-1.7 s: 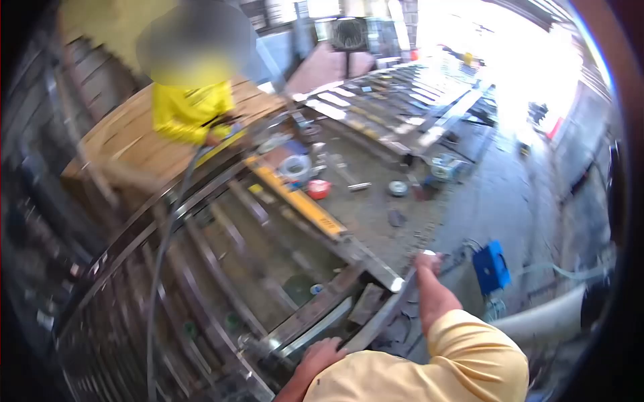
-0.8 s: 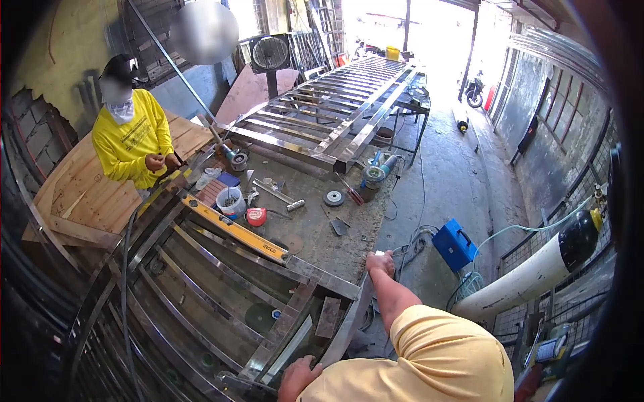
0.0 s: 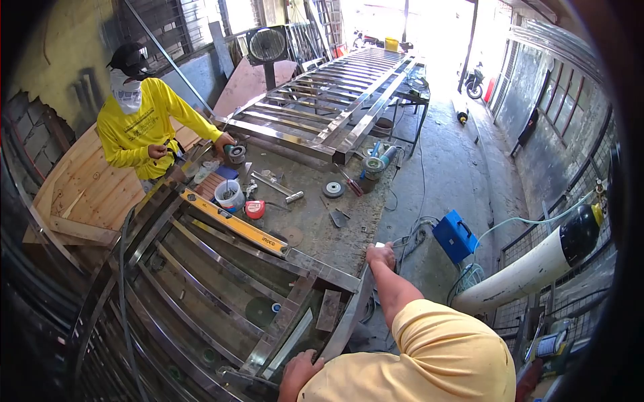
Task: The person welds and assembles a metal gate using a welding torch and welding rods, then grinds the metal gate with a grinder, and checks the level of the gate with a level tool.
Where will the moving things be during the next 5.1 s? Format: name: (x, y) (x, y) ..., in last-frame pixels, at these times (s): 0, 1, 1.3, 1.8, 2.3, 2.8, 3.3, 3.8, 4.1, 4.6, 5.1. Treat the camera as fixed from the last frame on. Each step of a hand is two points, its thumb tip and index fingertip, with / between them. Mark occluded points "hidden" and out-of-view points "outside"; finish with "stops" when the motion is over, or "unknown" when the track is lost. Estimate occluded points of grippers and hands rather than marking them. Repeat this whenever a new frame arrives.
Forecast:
left hand: (324, 359)/(312, 352) (324, 360)/(312, 352) (322, 360)/(314, 355) (320, 355)/(311, 350) (262, 381)/(256, 372) outside (196, 400)/outside outside outside outside (198, 401)/outside
right hand: (372, 245)/(388, 247) (376, 248)/(392, 250) (376, 239)/(386, 241) (369, 245)/(375, 248) (367, 240)/(372, 245) (374, 234)/(384, 241) (375, 238)/(379, 240) (369, 246)/(378, 246) stops

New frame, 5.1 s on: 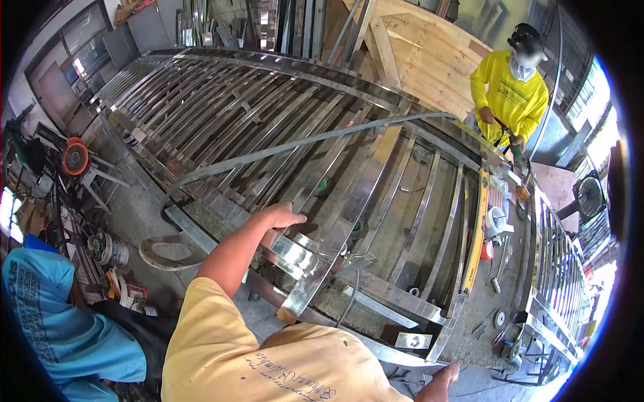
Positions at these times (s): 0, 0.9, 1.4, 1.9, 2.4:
left hand: (307, 221)/(290, 219) (304, 221)/(291, 221) (306, 221)/(290, 220) (305, 219)/(289, 219) (302, 283)/(306, 272)

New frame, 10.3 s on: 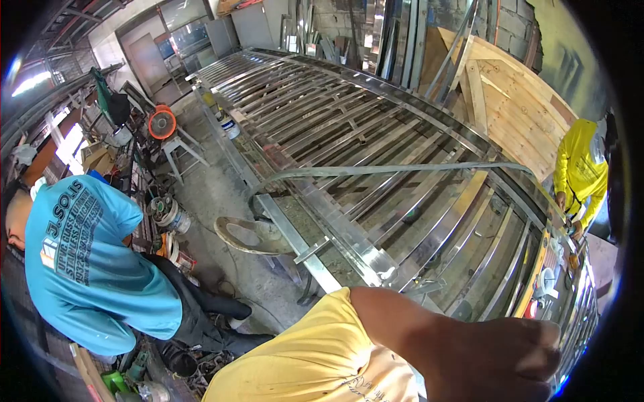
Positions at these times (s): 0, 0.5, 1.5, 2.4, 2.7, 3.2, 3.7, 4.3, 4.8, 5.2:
left hand: outside outside/(512, 383) unknown

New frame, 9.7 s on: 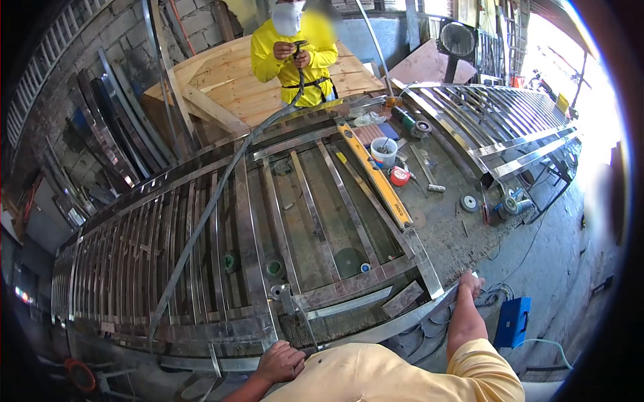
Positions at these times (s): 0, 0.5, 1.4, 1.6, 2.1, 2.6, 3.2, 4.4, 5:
small white block: (475, 275) (475, 274) (473, 278) (472, 279) (471, 279) (471, 279) (474, 276) (353, 295) hidden
left hand: (304, 361)/(301, 358) (297, 358)/(295, 352) (282, 343)/(266, 328) (283, 344)/(267, 329) (283, 344)/(267, 329) (281, 344)/(267, 329) (284, 346)/(267, 332) (274, 343)/(259, 330) (270, 341)/(251, 327)
right hand: (469, 271)/(480, 282) (469, 269)/(480, 282) (467, 274)/(479, 280) (467, 275)/(481, 279) (467, 275)/(480, 276) (467, 274)/(478, 277) (465, 272)/(480, 274) (350, 303)/(355, 280) (306, 306)/(307, 283)

